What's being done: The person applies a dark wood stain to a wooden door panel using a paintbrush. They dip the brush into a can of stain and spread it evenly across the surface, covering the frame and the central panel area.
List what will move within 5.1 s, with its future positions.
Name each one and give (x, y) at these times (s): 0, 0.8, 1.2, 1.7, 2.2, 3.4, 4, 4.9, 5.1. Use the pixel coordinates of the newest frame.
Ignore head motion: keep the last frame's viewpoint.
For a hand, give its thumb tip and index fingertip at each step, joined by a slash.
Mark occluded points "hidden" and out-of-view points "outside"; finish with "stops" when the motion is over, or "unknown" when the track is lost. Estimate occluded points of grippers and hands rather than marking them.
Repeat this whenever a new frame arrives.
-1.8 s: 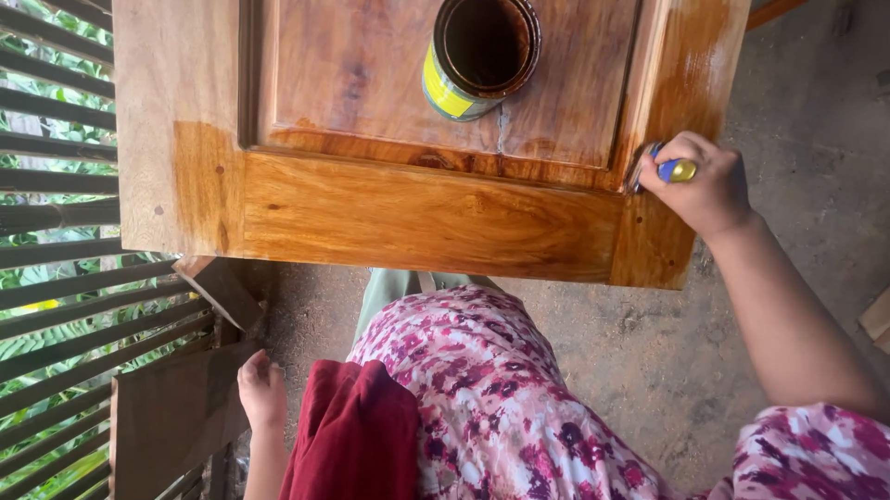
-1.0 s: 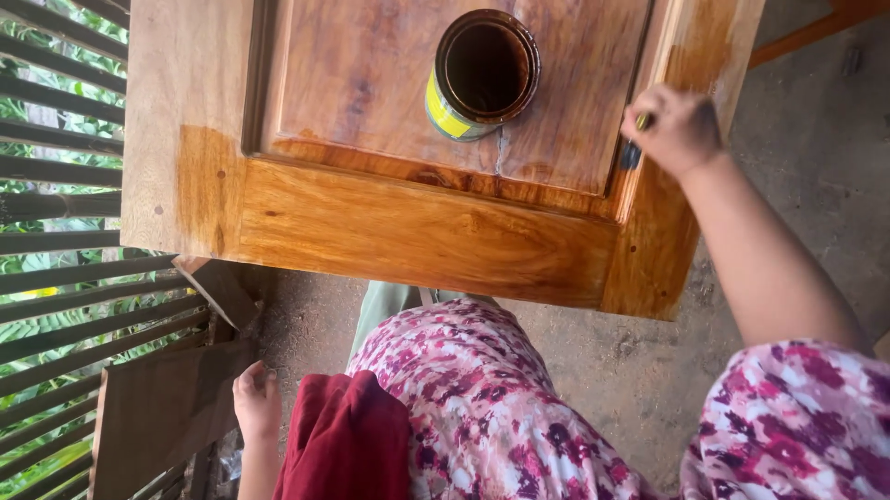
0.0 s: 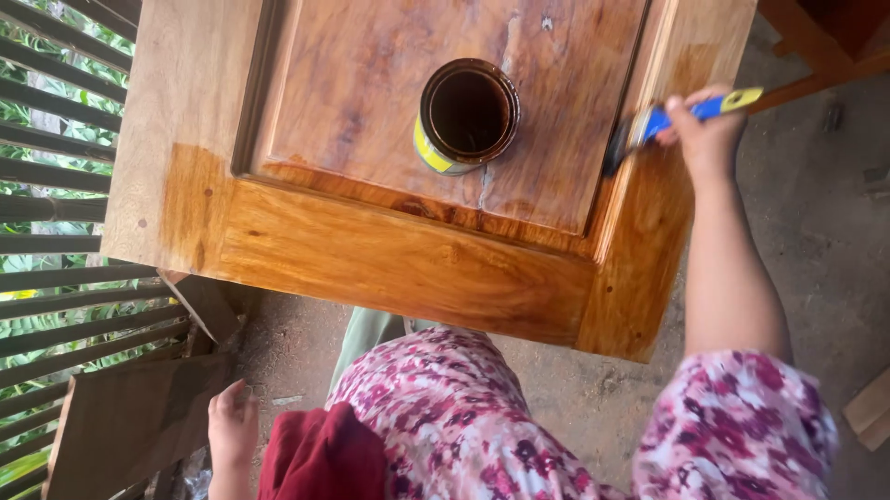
blue and yellow paintbrush: (662, 119) (611, 253) (572, 273) (579, 285) (577, 270) (564, 258) (438, 218) (545, 245) (486, 229)
left hand: (254, 395)/(241, 382) (261, 374)/(255, 361) (196, 341)/(193, 330) (155, 321)/(155, 309) (153, 302)/(152, 290) (168, 313)/(167, 302) (173, 302)/(175, 289) (158, 316)/(160, 304) (164, 315)/(166, 304)
right hand: (670, 103)/(679, 109) (610, 232)/(614, 252) (588, 266)/(587, 282) (587, 283)/(585, 291) (603, 279)/(605, 285) (578, 249)/(578, 263) (459, 201)/(464, 224) (563, 235)/(563, 238) (505, 207)/(512, 223)

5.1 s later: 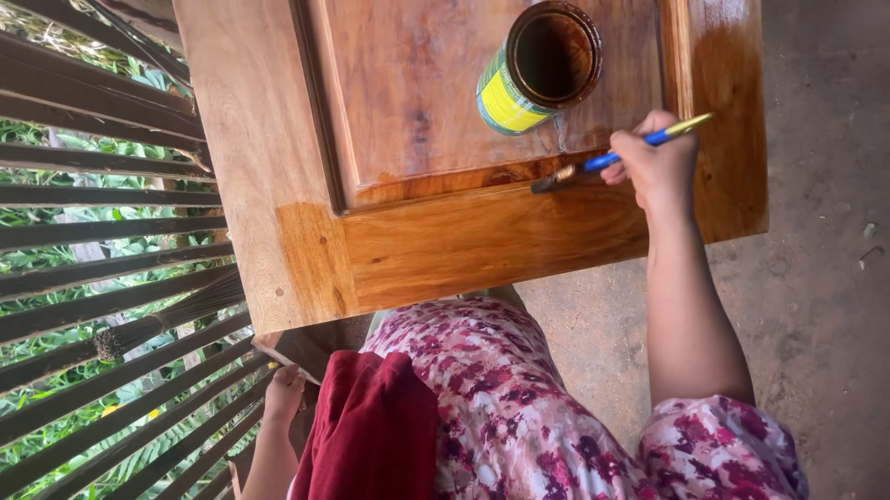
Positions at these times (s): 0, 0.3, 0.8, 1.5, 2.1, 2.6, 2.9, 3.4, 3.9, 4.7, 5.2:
blue and yellow paintbrush: (606, 160) (681, 145) (559, 189) (675, 19) (572, 42) (570, 60) (586, 46) (638, 22) (640, 25) (609, 65) (650, 63)
left hand: (303, 371)/(297, 362) (293, 372)/(287, 361) (313, 384)/(309, 377) (314, 384)/(309, 376) (300, 383)/(292, 375) (306, 380)/(298, 372) (292, 376)/(284, 368) (197, 329)/(190, 316) (184, 320)/(179, 302) (204, 299)/(195, 283) (230, 313)/(225, 298)
right hand: (618, 131)/(634, 143) (706, 117)/(713, 121) (569, 175)/(574, 193) (710, 15)/(727, 1) (561, 63)/(565, 38) (551, 73)/(565, 63) (585, 47)/(595, 36) (679, 27)/outside (686, 29)/(706, 8) (642, 69)/(668, 72) (701, 80)/(693, 78)

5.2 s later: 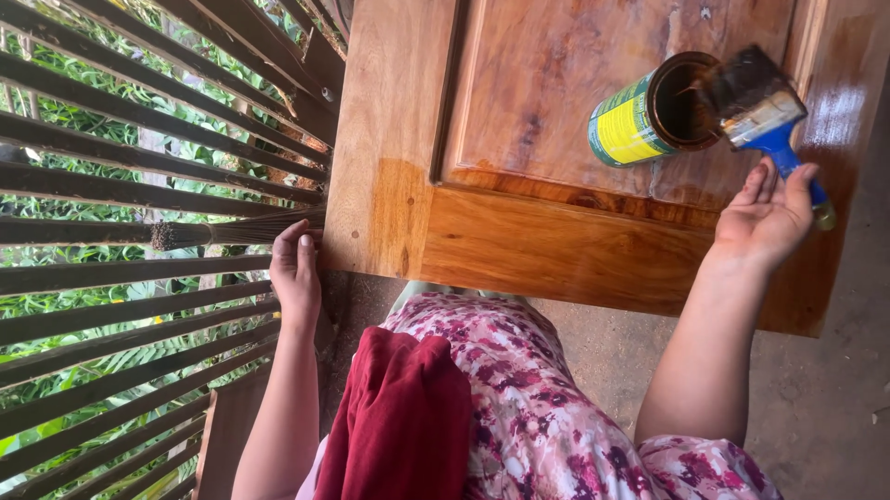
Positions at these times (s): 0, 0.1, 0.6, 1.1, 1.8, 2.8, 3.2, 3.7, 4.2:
blue and yellow paintbrush: (772, 136) (775, 146) (678, 90) (429, 135) (372, 104) outside (407, 183) (382, 137) (326, 289)
left hand: (306, 236)/(306, 222) (302, 242)/(304, 227) (300, 282)/(302, 266) (338, 384)/(332, 377) (373, 430)/(366, 424) (367, 440)/(362, 436) (367, 426)/(362, 422) (364, 416)/(358, 412) (382, 435)/(377, 431)
right hand: (819, 165)/(808, 161) (810, 169)/(789, 165) (700, 107)/(684, 111) (432, 120)/(440, 102) (382, 116)/(379, 125) outside (410, 195)/(412, 196) (378, 122)/(387, 115) (339, 306)/(332, 306)

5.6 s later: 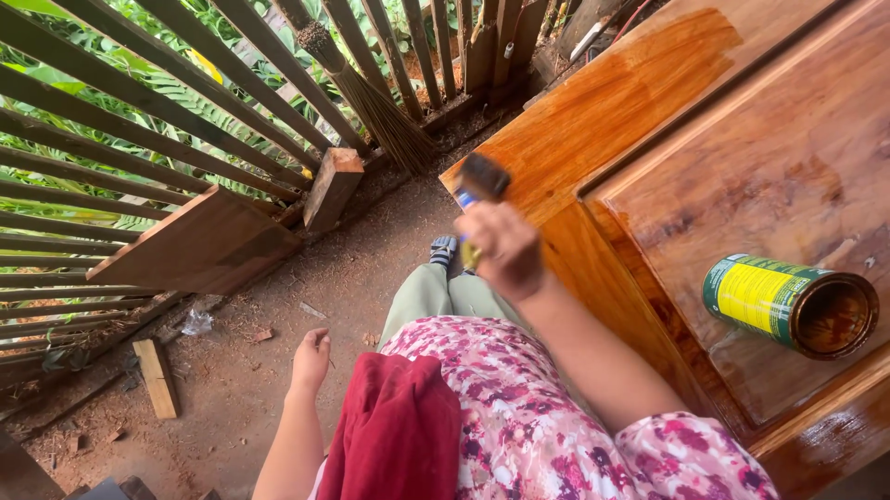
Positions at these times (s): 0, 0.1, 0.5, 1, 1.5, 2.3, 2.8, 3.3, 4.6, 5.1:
blue and yellow paintbrush: (469, 206) (444, 230) (558, 211) (576, 182) (571, 157) (473, 177) outside (592, 115) (630, 129) (751, 66)
left hand: (326, 336)/(324, 328) (327, 340)/(325, 332) (332, 344)/(328, 336) (329, 337)/(326, 329) (328, 339)/(325, 331) (329, 326)/(325, 318) (319, 340)/(316, 332) (316, 322)/(315, 315) (324, 285)/(325, 279) (317, 297)/(316, 292)
right hand: (465, 224)/(463, 221) (441, 254)/(439, 245) (563, 201)/(573, 206) (575, 180)/(587, 175) (572, 143)/(580, 153) (470, 193)/(465, 193) outside (590, 128)/(596, 128) (634, 129)/(641, 129) (763, 62)/(759, 72)

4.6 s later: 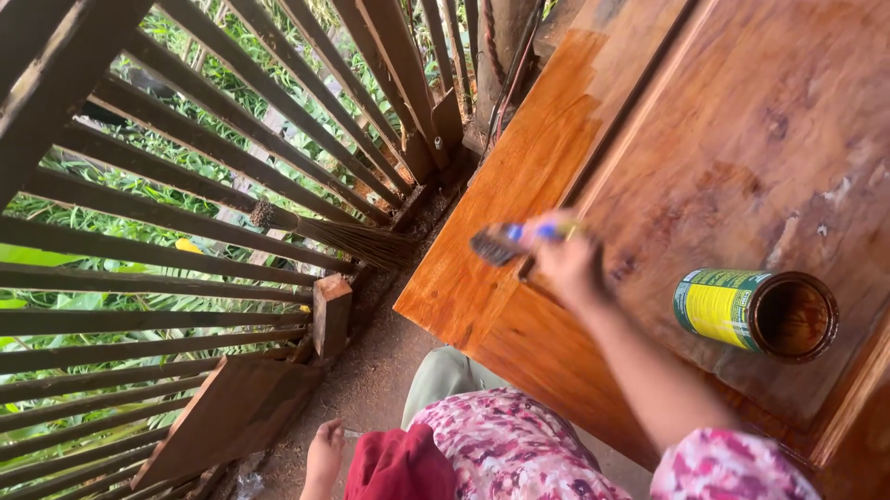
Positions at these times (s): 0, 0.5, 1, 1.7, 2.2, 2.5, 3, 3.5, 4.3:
blue and yellow paintbrush: (523, 235) (601, 147) (565, 284) (612, 262) (588, 278) (595, 276) (583, 281) (585, 277) (591, 274)
left hand: (340, 427)/(339, 420) (337, 440)/(336, 434) (337, 412)/(338, 405) (335, 421)/(336, 412) (336, 414)/(336, 406) (336, 412)/(335, 404) (335, 407)/(337, 398) (330, 406)/(333, 397) (327, 402)/(331, 392)
right hand: (527, 233)/(531, 232) (610, 140)/(610, 150) (572, 284)/(579, 281) (618, 257)/(632, 249) (589, 272)/(596, 265) (591, 270)/(599, 269) (593, 276)/(607, 270) (605, 276)/(616, 276) (611, 267)/(619, 270)

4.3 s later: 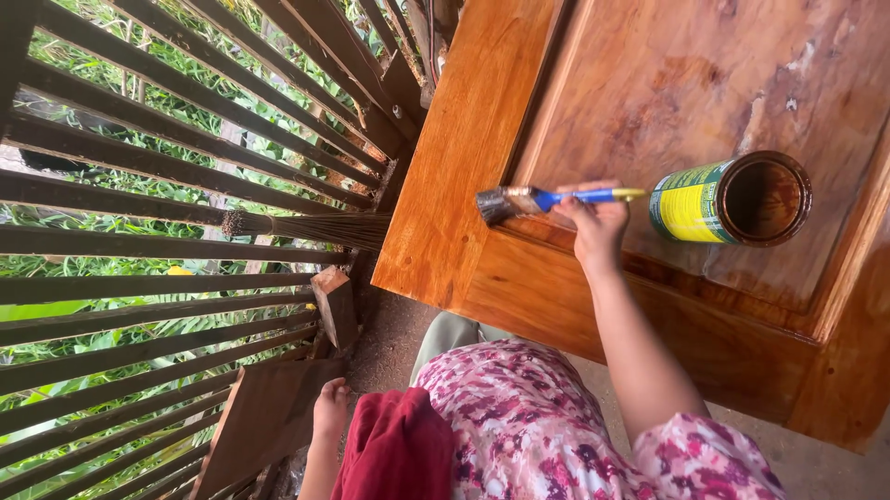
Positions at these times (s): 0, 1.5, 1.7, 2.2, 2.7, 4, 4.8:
blue and yellow paintbrush: (552, 201) (568, 26) (529, 183) (543, 140) (538, 216) (537, 217) (541, 181)
left hand: (341, 386)/(343, 376) (351, 411)/(351, 404) (355, 404)/(356, 396) (353, 383)/(353, 376) (356, 389)/(355, 382) stops
right hand: (570, 189)/(579, 191) (564, 20)/(568, 31) (519, 169)/(523, 177) (544, 115)/(546, 127) (533, 200)/(542, 208) (530, 202)/(542, 209) (527, 186)/(536, 183)

